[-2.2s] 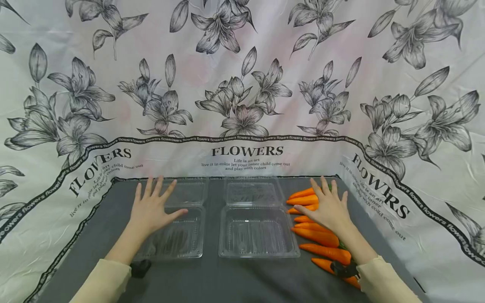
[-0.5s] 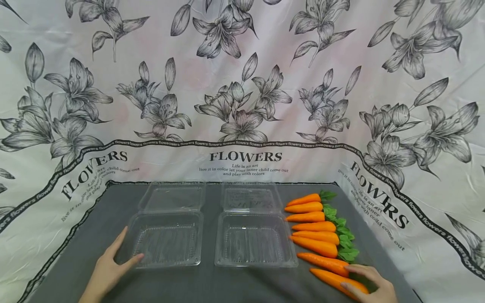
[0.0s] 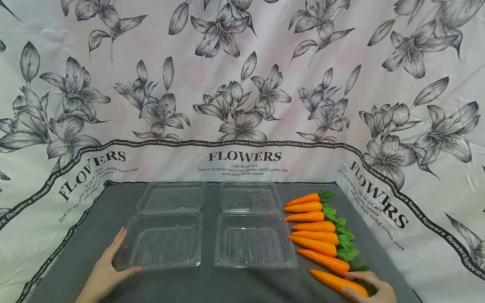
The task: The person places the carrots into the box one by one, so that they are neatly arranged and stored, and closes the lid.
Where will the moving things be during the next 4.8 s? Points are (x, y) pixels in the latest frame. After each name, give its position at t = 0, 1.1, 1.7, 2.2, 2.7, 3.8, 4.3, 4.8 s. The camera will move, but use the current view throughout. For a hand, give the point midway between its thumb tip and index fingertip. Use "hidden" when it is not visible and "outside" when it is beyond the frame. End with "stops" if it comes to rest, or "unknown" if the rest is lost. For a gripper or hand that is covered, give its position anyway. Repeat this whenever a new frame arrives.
orange carrot with green leaves: (341, 284) (346, 278) (333, 245) (304, 229) (275, 217) (207, 210) (183, 214) (165, 224)
right hand: (345, 275) (357, 277) (341, 245) (313, 230) (286, 217) (216, 210) (193, 213) (174, 223)

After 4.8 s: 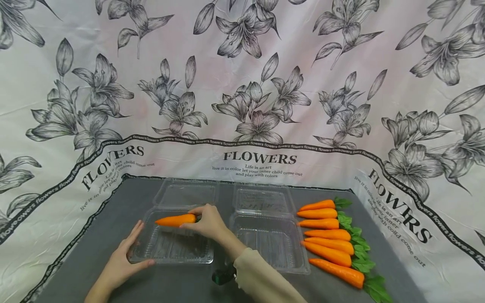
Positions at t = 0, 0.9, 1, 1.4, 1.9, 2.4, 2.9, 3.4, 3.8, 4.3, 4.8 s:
orange carrot with green leaves: (341, 272) (341, 272) (341, 272) (341, 272) (341, 272) (341, 272) (341, 272) (343, 267) (344, 271) (346, 271) (349, 258)
right hand: (188, 220) (191, 223) (192, 221) (209, 217) (261, 223) (320, 244) (351, 259) (349, 268) (352, 272) (357, 274) (359, 263)

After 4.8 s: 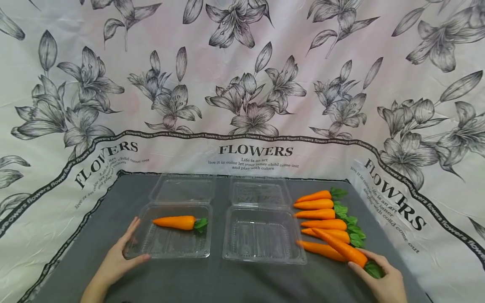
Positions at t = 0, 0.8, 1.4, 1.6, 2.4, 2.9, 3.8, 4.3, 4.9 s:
orange carrot with green leaves: (344, 249) (273, 223) (236, 215) (222, 218) (176, 235) (171, 235) stops
right hand: (354, 252) (286, 225) (249, 219) (234, 220) (188, 235) (188, 238) (199, 227) (247, 215) (311, 220)

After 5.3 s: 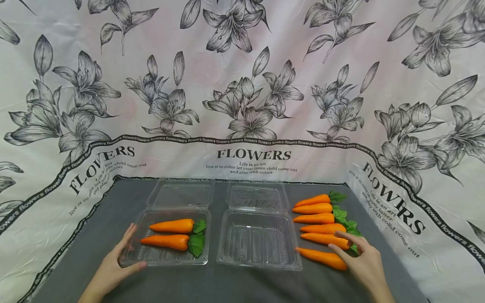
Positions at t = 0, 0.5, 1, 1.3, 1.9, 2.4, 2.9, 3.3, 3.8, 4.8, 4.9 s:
orange carrot with green leaves: (324, 258) (324, 258) (327, 262) (327, 261) (332, 256) (325, 237) (289, 218) (249, 214) (210, 216) (168, 247) (168, 247)
right hand: (333, 237) (340, 254) (344, 264) (344, 262) (349, 259) (343, 241) (306, 221) (267, 218) (228, 218) (185, 246) (185, 247)

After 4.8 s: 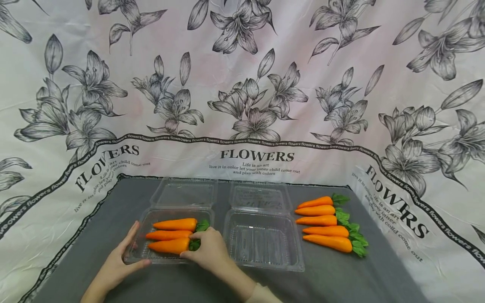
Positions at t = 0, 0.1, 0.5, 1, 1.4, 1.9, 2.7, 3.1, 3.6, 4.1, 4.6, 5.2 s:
orange carrot with green leaves: (331, 242) (331, 242) (331, 242) (331, 242) (331, 242) (331, 242) (331, 242) (340, 244) (334, 242) (330, 242) (329, 243) (330, 230)
right hand: (188, 245) (188, 246) (189, 248) (203, 233) (245, 232) (309, 228) (347, 243) (349, 244) (345, 246) (341, 245) (341, 245) (343, 235)

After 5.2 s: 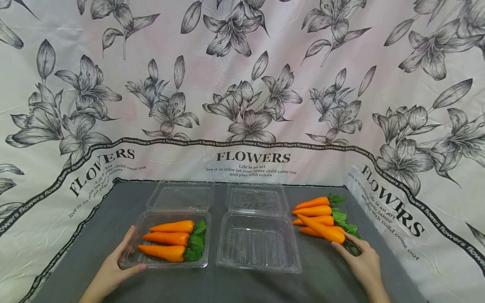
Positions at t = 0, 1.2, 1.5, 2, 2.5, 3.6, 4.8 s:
orange carrot with green leaves: (324, 231) (225, 218) (201, 221) (173, 237) (166, 242) stops
left hand: (146, 240) (146, 240) (146, 241) (146, 240) (146, 241) (145, 214) (151, 211)
right hand: (340, 235) (241, 219) (216, 221) (190, 235) (176, 243) (213, 212) (213, 212)

